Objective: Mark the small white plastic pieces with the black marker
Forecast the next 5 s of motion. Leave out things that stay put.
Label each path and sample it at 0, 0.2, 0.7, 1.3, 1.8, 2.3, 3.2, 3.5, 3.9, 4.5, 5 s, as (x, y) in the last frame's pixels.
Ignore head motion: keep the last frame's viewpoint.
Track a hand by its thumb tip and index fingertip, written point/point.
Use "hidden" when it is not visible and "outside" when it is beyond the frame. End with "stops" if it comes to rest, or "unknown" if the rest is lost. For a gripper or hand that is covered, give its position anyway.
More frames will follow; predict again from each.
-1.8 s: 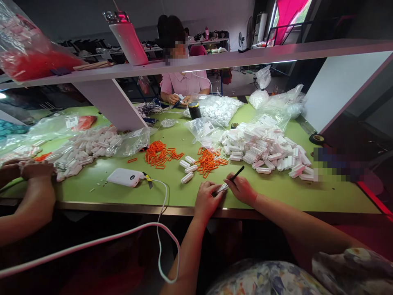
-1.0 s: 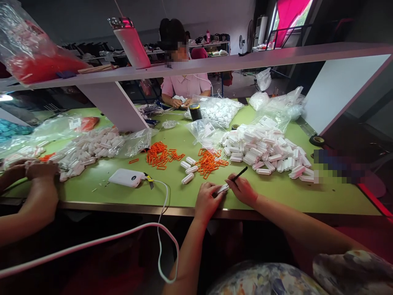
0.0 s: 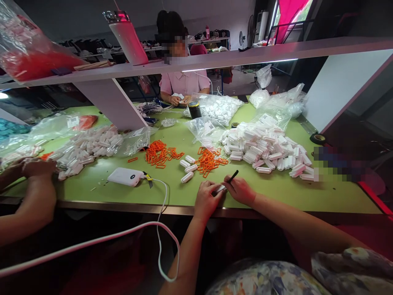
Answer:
black marker: (232, 178) (229, 178) (234, 176) (234, 177) (234, 176) (235, 176) (234, 178) (233, 177) (218, 181) (242, 170) (234, 172)
right hand: (222, 183)/(223, 186) (221, 183)/(223, 186) (223, 181)/(225, 185) (223, 181)/(225, 185) (222, 182)/(224, 186) (223, 182)/(224, 186) (222, 183)/(224, 187) (222, 184)/(223, 187) (216, 186)/(217, 187) (229, 174)/(231, 178) (222, 179)/(225, 183)

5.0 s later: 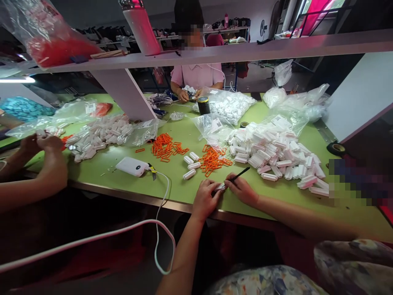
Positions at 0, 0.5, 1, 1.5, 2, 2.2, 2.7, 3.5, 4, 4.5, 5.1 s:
black marker: (237, 175) (239, 178) (237, 180) (231, 180) (250, 170) (244, 178) (238, 181) (247, 146) (252, 146) (244, 179) (238, 194)
small white plastic piece: (190, 174) (190, 174) (190, 174) (190, 174) (190, 174) (190, 174) (190, 174) (189, 175) (196, 182) (219, 185) (219, 188)
left hand: (221, 190)/(222, 185) (221, 190)/(222, 186) (221, 190)/(222, 186) (221, 190)/(222, 186) (220, 190)/(222, 186) (221, 190)/(222, 186) (221, 191)/(222, 186) (205, 181)/(204, 172) (197, 183)/(198, 179) (217, 188)/(218, 181) (220, 192)/(220, 181)
right hand: (224, 181)/(227, 185) (225, 182)/(226, 187) (225, 184)/(226, 189) (221, 186)/(222, 188) (236, 169)/(235, 174) (229, 180)/(229, 186) (225, 183)/(226, 189) (236, 140)/(236, 138) (243, 137)/(243, 133) (230, 174)/(226, 173) (226, 187)/(222, 186)

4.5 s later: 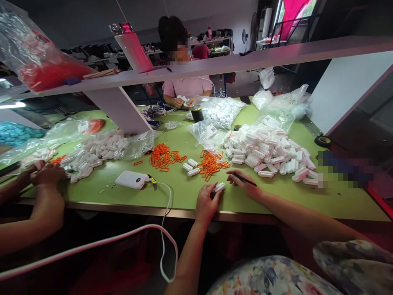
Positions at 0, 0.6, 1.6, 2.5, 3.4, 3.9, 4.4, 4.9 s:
black marker: (243, 179) (238, 194) (239, 178) (227, 185) (236, 176) (229, 181) (239, 173) (235, 173)
left hand: (218, 191)/(218, 183) (221, 194)/(221, 184) (222, 194)/(223, 190) stops
right hand: (229, 176)/(225, 175) (226, 188)/(222, 188) (227, 184)/(229, 189) (220, 189)/(221, 192) (227, 182)/(227, 186) (223, 187)/(222, 188) (228, 180)/(228, 184) (227, 180)/(227, 184)

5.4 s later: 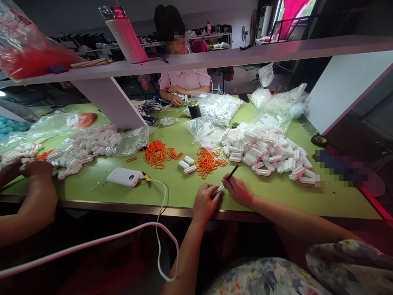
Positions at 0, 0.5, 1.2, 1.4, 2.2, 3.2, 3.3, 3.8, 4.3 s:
black marker: (231, 175) (230, 178) (231, 175) (230, 175) (231, 175) (224, 179) (227, 178) stops

